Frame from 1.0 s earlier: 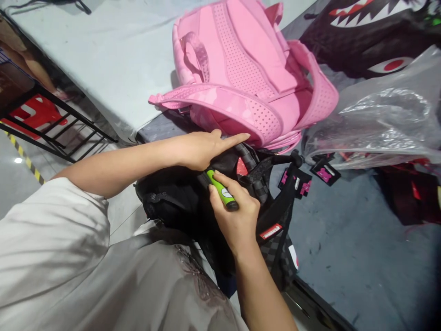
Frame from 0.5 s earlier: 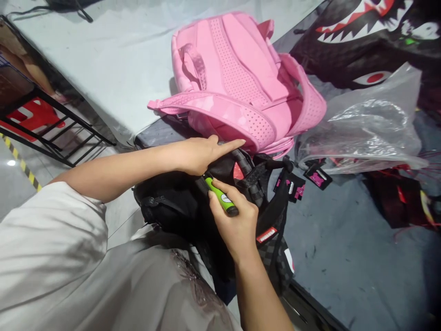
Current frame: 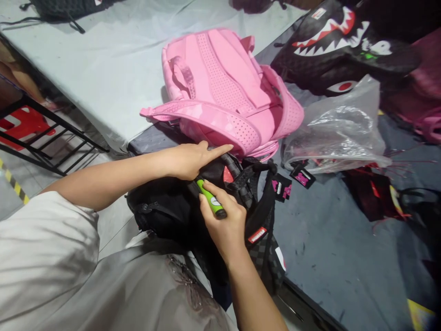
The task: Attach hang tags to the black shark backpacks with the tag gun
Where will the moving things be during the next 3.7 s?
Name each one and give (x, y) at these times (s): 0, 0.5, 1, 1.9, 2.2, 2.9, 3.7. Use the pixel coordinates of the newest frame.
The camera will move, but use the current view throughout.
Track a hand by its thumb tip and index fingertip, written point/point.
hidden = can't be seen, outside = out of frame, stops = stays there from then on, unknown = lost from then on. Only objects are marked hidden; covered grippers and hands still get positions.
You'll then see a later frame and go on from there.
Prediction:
green pen-shaped tool: (212, 199) (209, 196) (294, 193) (325, 239) (296, 239) (246, 202) (200, 195)
black shark backpack: (193, 219) (195, 213) (205, 211) (202, 218) (200, 226) (195, 225) (192, 217)
black card with pink bear: (278, 185) (278, 185) (277, 185) (297, 198) (237, 212) (221, 196) hidden
left hand: (195, 169)/(230, 146) (196, 167)/(228, 143) (200, 169)/(229, 144) (199, 170)/(232, 146) (197, 170)/(234, 147) (198, 172)/(234, 147) (184, 187)/(195, 153)
right hand: (203, 195)/(201, 184) (201, 195)/(199, 186) (280, 183)/(292, 186) (312, 220)/(304, 208) (257, 215)/(247, 199) (225, 192)/(223, 191) (208, 190)/(201, 188)

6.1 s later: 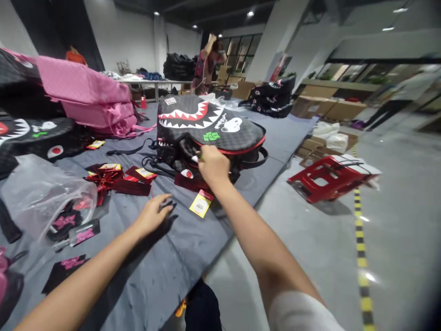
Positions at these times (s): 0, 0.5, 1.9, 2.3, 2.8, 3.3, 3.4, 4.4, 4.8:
green pen-shaped tool: hidden (227, 189) (213, 239) (219, 214) (230, 212) (241, 216) (249, 218) (234, 218) (241, 212)
black shark backpack: (210, 127) (219, 135) (206, 154) stops
red and yellow hang tag set: hidden hidden (135, 180) (160, 243) (163, 243) (177, 245) (178, 246) (199, 258) (186, 255)
left hand: (171, 206)/(173, 197) (148, 189)/(150, 185) (146, 191)/(145, 193) (171, 200)/(179, 198) (186, 202)/(194, 204) (208, 207)/(211, 209) (207, 207)/(211, 209) (209, 221)/(207, 214) (208, 239)/(203, 215)
right hand: (205, 159)/(205, 157) (226, 188)/(227, 174) (216, 230)/(209, 217) (217, 210)/(218, 188) (219, 209)/(222, 197) (227, 209)/(232, 203) (228, 209)/(234, 204) (220, 207)/(217, 207) (225, 203)/(225, 203)

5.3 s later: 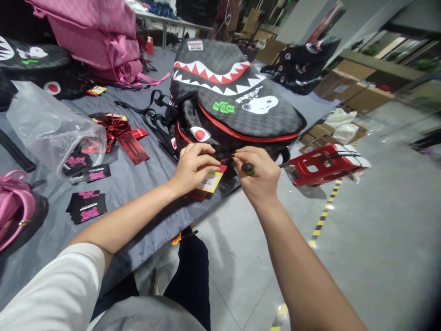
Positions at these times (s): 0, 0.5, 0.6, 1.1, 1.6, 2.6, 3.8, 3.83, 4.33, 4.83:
green pen-shaped tool: (248, 169) (271, 147) (270, 148) (255, 154) (245, 164) (232, 170) (230, 167) (230, 168) (236, 163) (236, 164)
red and yellow hang tag set: (210, 179) (224, 170) (221, 169) (220, 174) stops
left hand: (220, 165)/(219, 164) (231, 147)/(226, 147) (230, 146)/(228, 147) (222, 159)/(226, 163) (222, 162)/(226, 167) (217, 168)/(216, 166) (218, 169)/(220, 168) (218, 169)/(221, 169) (221, 167)/(222, 166) (220, 167)/(218, 167)
right hand: (237, 157)/(233, 158) (245, 141)/(245, 144) (243, 144)/(241, 146) (234, 156)/(231, 157) (236, 166)/(227, 167) (229, 171)/(223, 172) (229, 170)/(222, 169) (230, 170)/(222, 169) (230, 167)/(226, 158) (228, 166)/(225, 164)

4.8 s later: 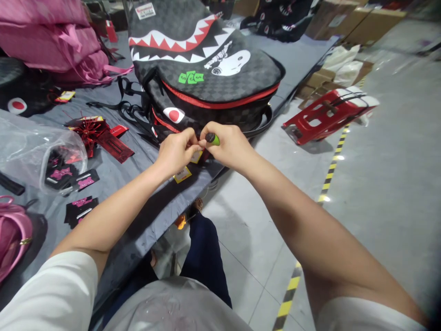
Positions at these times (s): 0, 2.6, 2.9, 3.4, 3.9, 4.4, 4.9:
green pen-shaped tool: (212, 139) (222, 152) (188, 182) (160, 188) (125, 194) (74, 230) outside
pink backpack with mesh padding: (14, 237) (14, 237) (14, 237) outside outside outside outside
left hand: (198, 146)/(197, 147) (158, 160)/(161, 156) (155, 199)/(157, 185) outside outside outside outside
right hand: (205, 143)/(201, 142) (215, 152)/(211, 148) (185, 180)/(176, 173) unknown

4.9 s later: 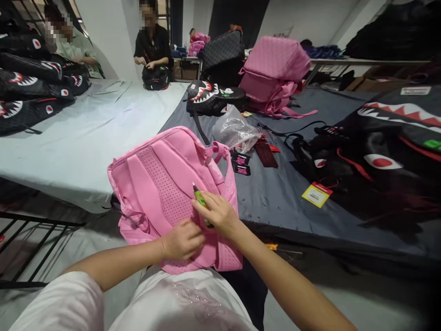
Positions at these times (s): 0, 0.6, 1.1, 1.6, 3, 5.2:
green pen-shaped tool: (202, 204) (218, 215) (232, 189) (230, 181) (218, 171) (231, 191)
pink backpack with mesh padding: (176, 198) (192, 201) (180, 192) (171, 182) (159, 183) (172, 189)
left hand: (198, 242)/(204, 235) (196, 163)/(182, 158) (206, 185)/(195, 179) (205, 193)/(197, 186) (200, 184)/(198, 183) (191, 180)/(181, 174)
right hand: (206, 207)/(194, 199) (220, 220)/(211, 211) (220, 187)/(223, 178) (211, 177)/(212, 181) (199, 174)/(203, 178) (211, 186)/(214, 182)

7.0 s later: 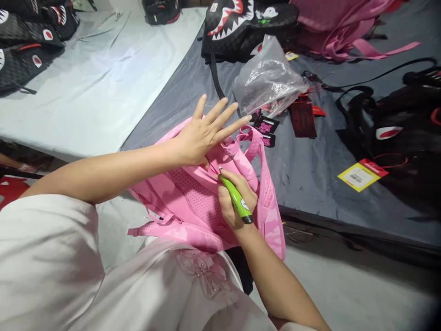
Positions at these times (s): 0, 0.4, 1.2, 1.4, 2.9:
green pen-shaped tool: (236, 197) (241, 164) (229, 155) (230, 154) (222, 165)
pink backpack with mesh padding: (203, 193) (202, 190) (208, 188) (211, 188) (202, 185)
left hand: (210, 161)/(246, 118) (215, 159)/(242, 119) (205, 152)/(227, 113) (203, 151)/(224, 112) (207, 149)/(221, 112)
right hand: (219, 187)/(220, 174) (227, 160)/(239, 143) (229, 155)/(232, 135) (227, 155)/(232, 134) (216, 165)/(208, 161)

